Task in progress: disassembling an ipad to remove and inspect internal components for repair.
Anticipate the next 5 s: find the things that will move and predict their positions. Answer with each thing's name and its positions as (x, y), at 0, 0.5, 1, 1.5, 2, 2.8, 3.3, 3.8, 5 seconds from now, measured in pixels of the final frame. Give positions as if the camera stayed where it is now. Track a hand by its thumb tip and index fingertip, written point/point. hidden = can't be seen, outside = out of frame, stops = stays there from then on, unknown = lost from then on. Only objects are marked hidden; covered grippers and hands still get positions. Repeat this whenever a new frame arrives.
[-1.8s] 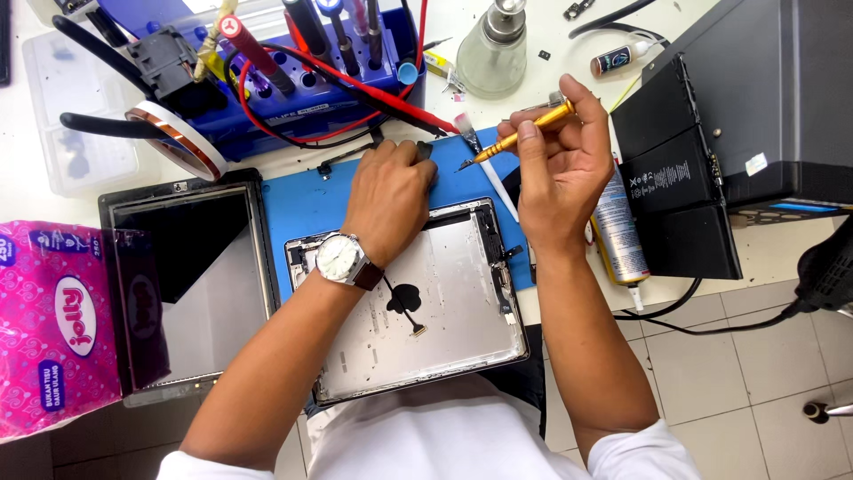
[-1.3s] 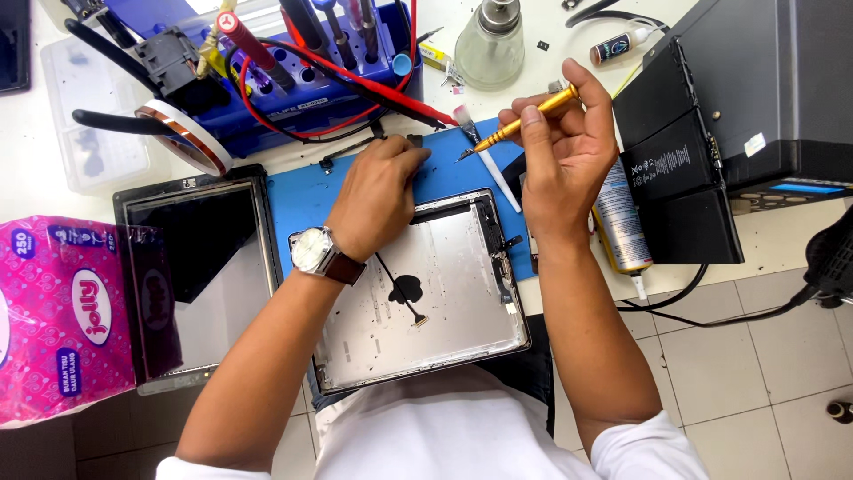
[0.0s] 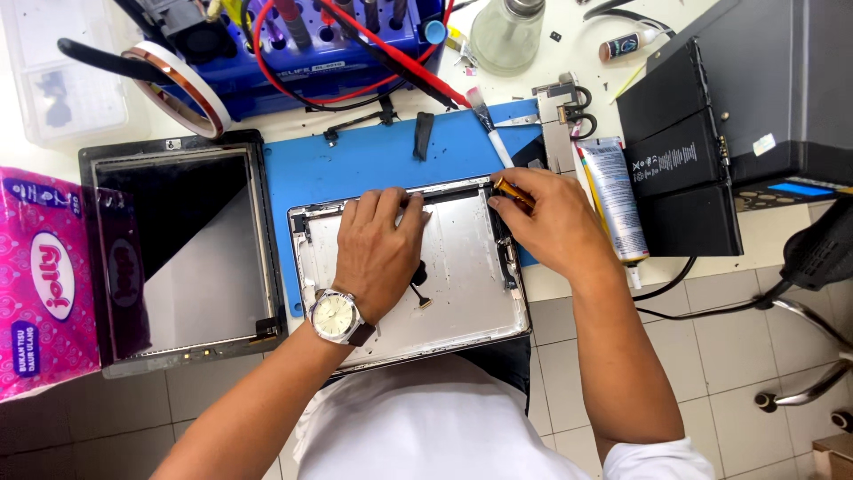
gold precision screwdriver: (514, 193) (515, 188) (516, 190) (514, 193) (510, 194) (506, 197) (532, 155) (539, 154) (545, 141)
small white-handled brush: (494, 136) (494, 136) (494, 136) (494, 136) (494, 136) (494, 136) (518, 134) (485, 136) (485, 136)
left hand: (423, 214)/(418, 202) (423, 211)/(410, 209) stops
right hand: (499, 199)/(490, 177) (493, 208)/(497, 179) (495, 205)/(500, 180) (498, 206)/(494, 182) (493, 206)/(487, 182) (491, 208)/(482, 178) (524, 167)/(515, 166) (539, 145)/(548, 143) (553, 116)/(560, 124)

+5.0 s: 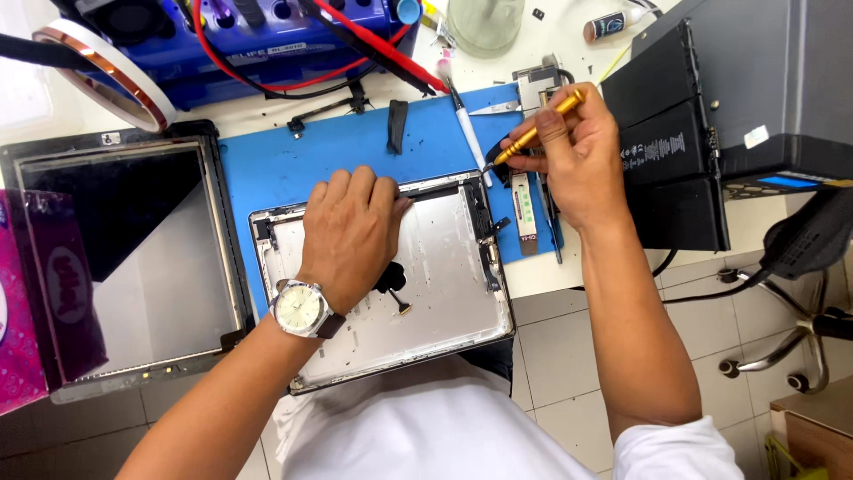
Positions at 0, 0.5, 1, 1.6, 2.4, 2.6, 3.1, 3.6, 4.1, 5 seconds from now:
gold precision screwdriver: (532, 131) (513, 158) (529, 133) (526, 129) (522, 128) (526, 130) (526, 135) (522, 150) (523, 146) (513, 178)
right hand: (541, 104)/(547, 113) (499, 155)/(511, 148) (533, 105)/(544, 109) (534, 99)/(539, 104) (525, 97)/(530, 108) (536, 100)/(538, 108) (532, 103)/(538, 114) (513, 140)/(525, 137) (523, 131)/(532, 128) (502, 180)/(514, 170)

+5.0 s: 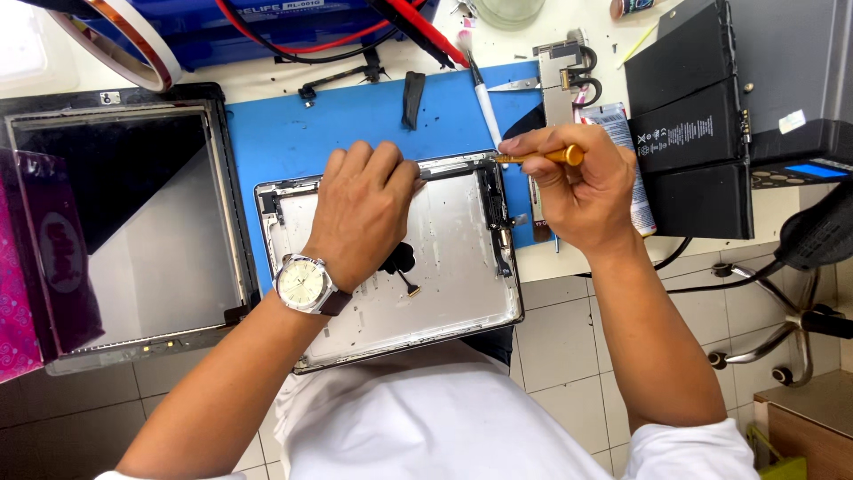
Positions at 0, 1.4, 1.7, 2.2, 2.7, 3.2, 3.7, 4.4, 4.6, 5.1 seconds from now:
gold precision screwdriver: (538, 157) (539, 106) (549, 128) (583, 235) (561, 264) (532, 306) (539, 303) (563, 209) (535, 163) (512, 163)
left hand: (420, 177)/(407, 178) (418, 176)/(392, 186) (414, 175)/(394, 183) (415, 169)/(393, 180) (410, 174)/(403, 162) (400, 176)/(411, 160) (399, 176)/(410, 163) (409, 173)/(400, 169) stops
right hand: (527, 159)/(540, 149) (544, 81)/(551, 88) (560, 113)/(564, 107) (582, 233)/(592, 225) (555, 269)/(571, 263) (504, 300)/(514, 308) (526, 306)/(533, 317) (553, 212)/(568, 226) (530, 163)/(538, 178) (547, 201)/(560, 185)

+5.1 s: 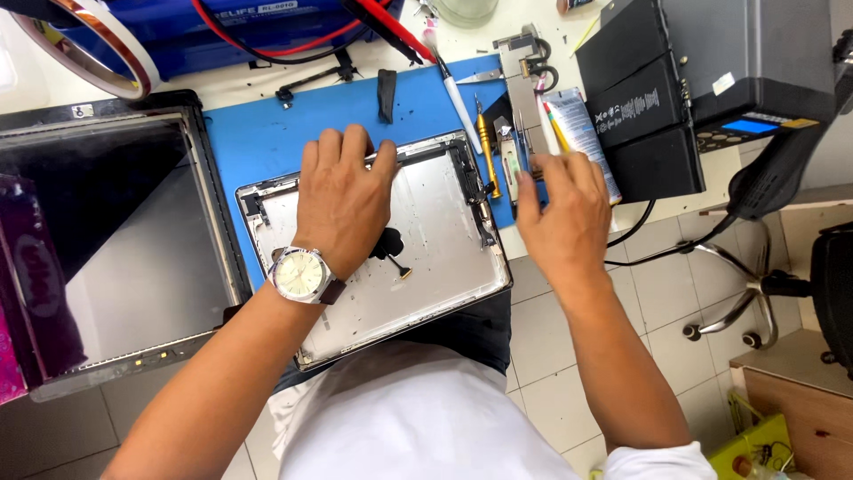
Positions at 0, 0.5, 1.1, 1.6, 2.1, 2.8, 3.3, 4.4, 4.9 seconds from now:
blue metal tweezers: (525, 149) (532, 158) (576, 185) (578, 182) (594, 195) (599, 217) (597, 228) (531, 240) (541, 245)
right hand: (520, 178)/(531, 162) (540, 185)/(555, 142) (561, 198)/(545, 184) (532, 207)/(564, 197) (522, 216)/(541, 209) (521, 227)/(529, 223) (515, 232)/(523, 230) (496, 229)/(504, 228) (497, 233)/(506, 231)

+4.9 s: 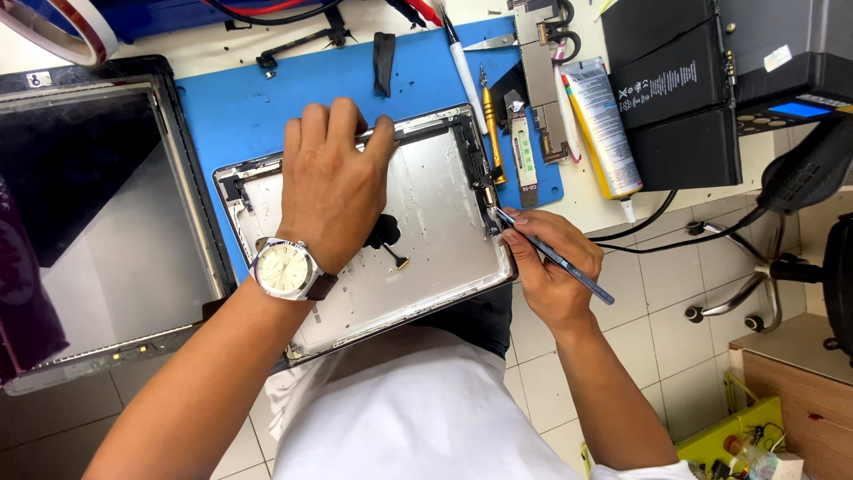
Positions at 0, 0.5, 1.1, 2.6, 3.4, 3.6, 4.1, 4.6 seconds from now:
blue metal tweezers: (557, 259) (561, 255) (556, 261) (566, 240) (539, 232) (547, 229) (558, 201) (562, 195)
left hand: (385, 143)/(381, 130) (381, 139)/(382, 129) (376, 143)/(378, 151) (390, 136)/(373, 147) (387, 142)/(373, 147) (387, 141)/(373, 146) (388, 141)/(375, 147) (390, 133)/(371, 137)
right hand: (504, 227)/(514, 225) (503, 224)/(513, 223) (503, 228)/(510, 228) (522, 209)/(525, 204) (490, 193)/(493, 192) (493, 195)/(497, 197) (501, 182)/(507, 177) (505, 178)/(511, 172)

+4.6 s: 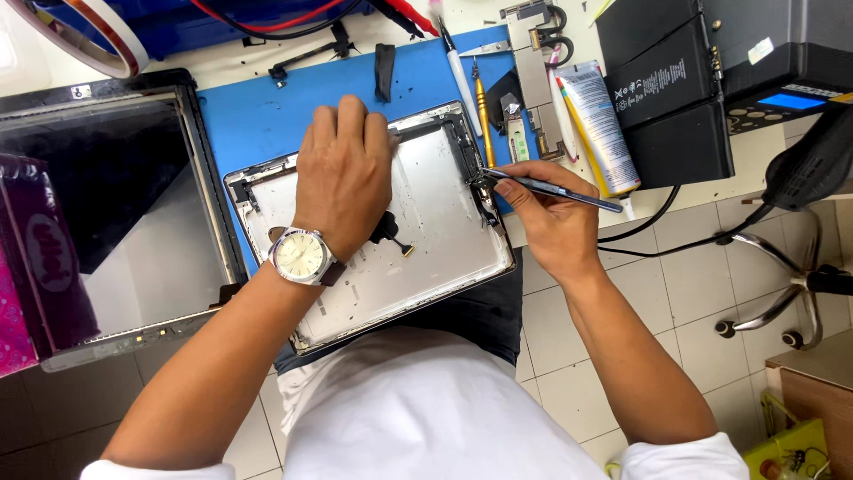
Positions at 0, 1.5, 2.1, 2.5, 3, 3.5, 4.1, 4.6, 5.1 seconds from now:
blue metal tweezers: (553, 191) (551, 190) (559, 210) (552, 218) (550, 232) (523, 251) (552, 222) (537, 236) (552, 216)
left hand: (389, 136)/(370, 139) (464, 203)/(459, 193) (470, 202)/(476, 202) (476, 199)/(470, 201) (475, 196)/(467, 197) (475, 197)/(467, 198) (474, 198)/(465, 192) (471, 199)/(461, 198) (466, 206)/(456, 200)
right hand: (497, 175)/(504, 169) (497, 173)/(504, 164) (507, 186)/(516, 181) (508, 189)/(517, 184) (501, 194)/(509, 195) (490, 204)/(490, 205) (494, 198)/(504, 193) (492, 197)/(497, 196) (497, 189)/(507, 184)

